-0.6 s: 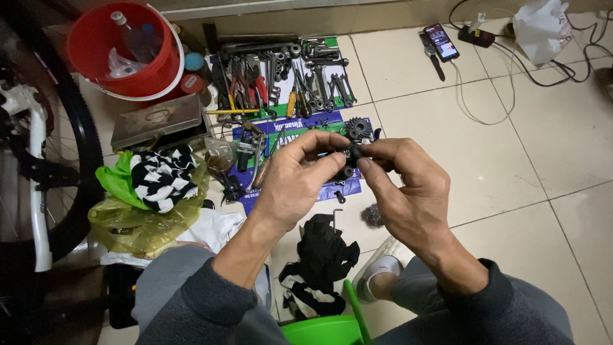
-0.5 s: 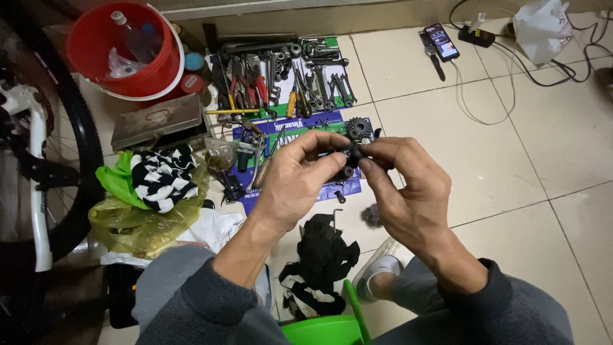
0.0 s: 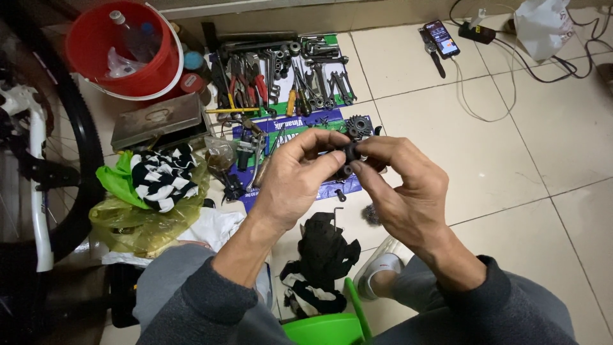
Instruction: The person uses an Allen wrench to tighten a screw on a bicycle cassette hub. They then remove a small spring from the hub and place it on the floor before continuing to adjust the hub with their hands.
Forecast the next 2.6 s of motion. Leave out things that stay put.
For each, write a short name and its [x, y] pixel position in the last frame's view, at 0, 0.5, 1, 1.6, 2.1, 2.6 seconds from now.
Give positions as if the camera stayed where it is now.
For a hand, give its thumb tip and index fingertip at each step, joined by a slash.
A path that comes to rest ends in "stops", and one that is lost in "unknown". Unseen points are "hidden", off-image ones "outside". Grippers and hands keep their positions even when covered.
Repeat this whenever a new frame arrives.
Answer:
right hand: [350, 161]/[354, 146] [355, 161]/[361, 137] [353, 165]/[360, 144] [356, 165]/[368, 133] [359, 165]/[371, 135] [362, 167]/[372, 133]

